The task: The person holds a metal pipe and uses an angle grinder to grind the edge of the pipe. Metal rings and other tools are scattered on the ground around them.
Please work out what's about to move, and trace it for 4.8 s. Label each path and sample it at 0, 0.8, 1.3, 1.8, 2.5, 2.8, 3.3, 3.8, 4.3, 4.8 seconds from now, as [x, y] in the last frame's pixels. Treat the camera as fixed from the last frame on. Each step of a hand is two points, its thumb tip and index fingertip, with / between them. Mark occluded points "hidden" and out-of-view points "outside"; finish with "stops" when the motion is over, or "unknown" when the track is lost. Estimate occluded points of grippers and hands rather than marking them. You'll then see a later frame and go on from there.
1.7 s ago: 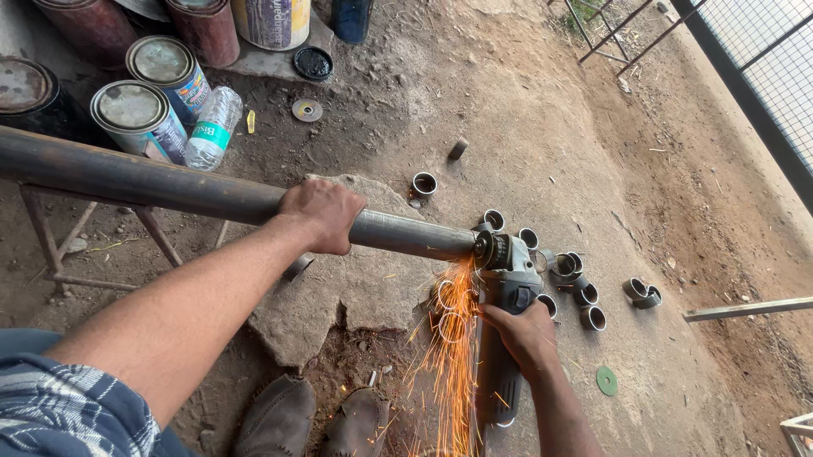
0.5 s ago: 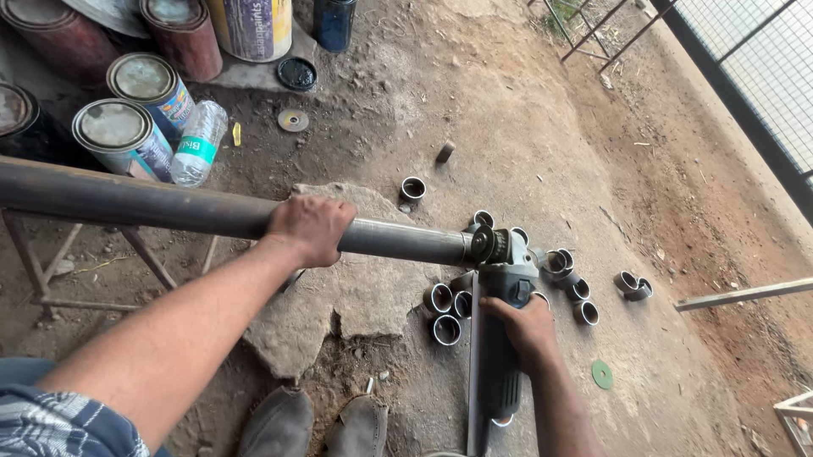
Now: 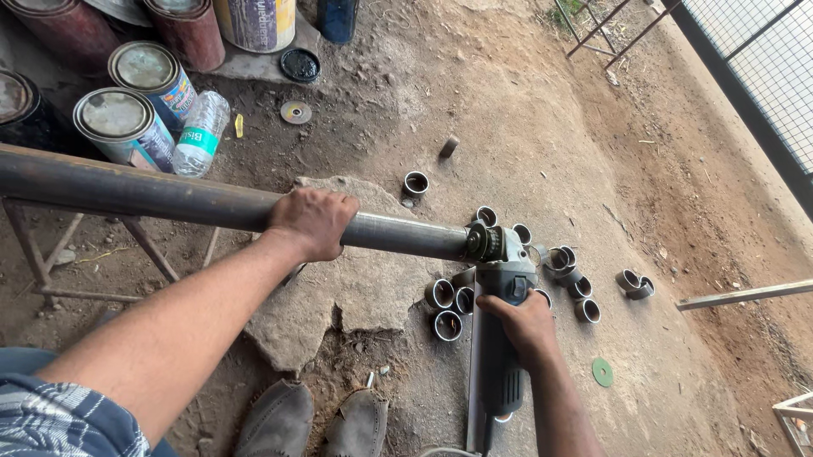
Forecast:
left hand: [326, 227]/[336, 214] [323, 231]/[338, 213] [323, 234]/[338, 219] [331, 229]/[342, 217] [338, 212]/[346, 206] [333, 218]/[344, 207] [329, 226]/[339, 210] [329, 238]/[343, 214] [328, 236]/[343, 214] [330, 243]/[344, 221]

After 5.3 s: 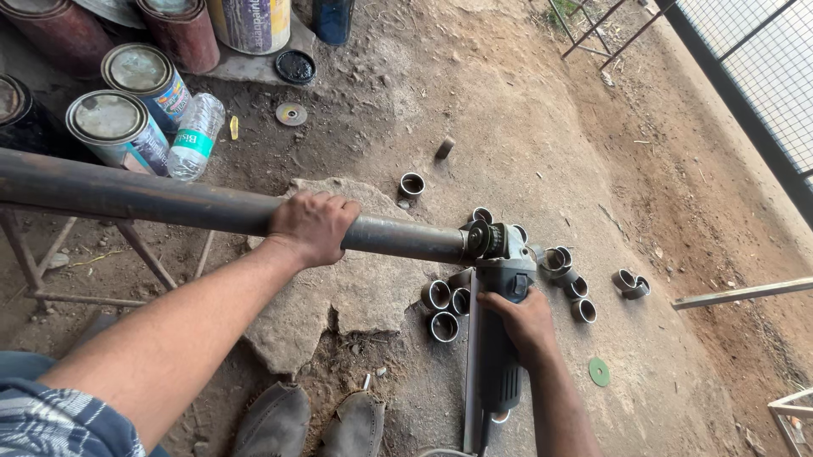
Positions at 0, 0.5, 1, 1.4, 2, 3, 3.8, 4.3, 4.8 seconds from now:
left hand: [333, 227]/[339, 217] [338, 221]/[343, 209] [329, 231]/[340, 214] [328, 237]/[340, 215] [328, 239]/[340, 216] [338, 252]/[347, 221] [334, 235]/[344, 220] stops
right hand: [482, 299]/[498, 297] [479, 302]/[496, 301] [478, 308]/[489, 312] [476, 308]/[489, 310] [474, 312]/[490, 317] [480, 301]/[490, 304] [478, 298]/[493, 296] [477, 304]/[484, 304] [477, 309]/[492, 306]

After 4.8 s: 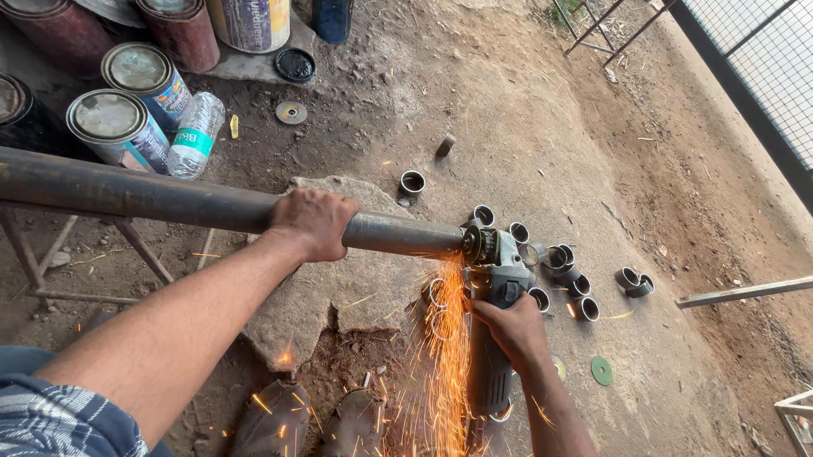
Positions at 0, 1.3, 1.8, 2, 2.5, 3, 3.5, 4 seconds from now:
left hand: [332, 239]/[340, 218] [332, 232]/[339, 221] [337, 223]/[343, 213] [334, 224]/[344, 212] [328, 228]/[338, 218] [332, 240]/[342, 221] [337, 256]/[343, 227] [337, 235]/[347, 222]

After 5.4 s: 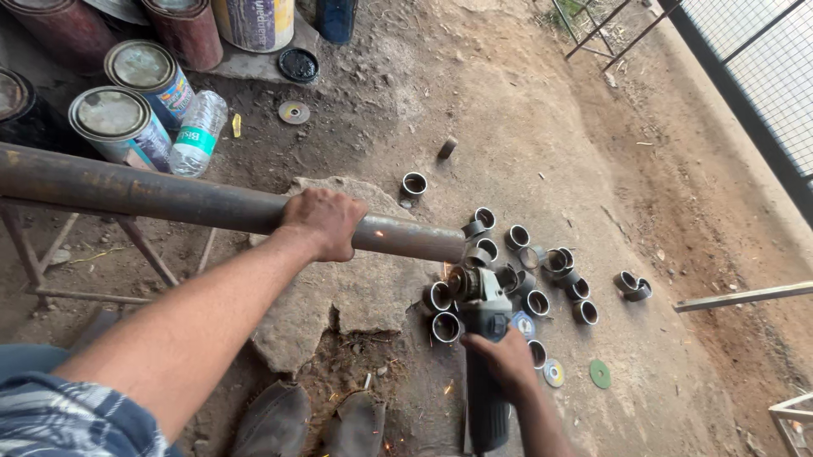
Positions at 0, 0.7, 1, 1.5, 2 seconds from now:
angle grinder: [486, 349] [497, 330] [495, 326] [495, 322] [495, 315]
left hand: [338, 239]/[351, 222] [358, 215]/[366, 205] [333, 254]/[345, 221] [330, 241]/[344, 214] [342, 209]/[347, 203]
right hand: [468, 338]/[478, 333] [475, 322]/[487, 319] [477, 318]/[489, 312] [473, 313]/[488, 307] [477, 304]/[485, 298]

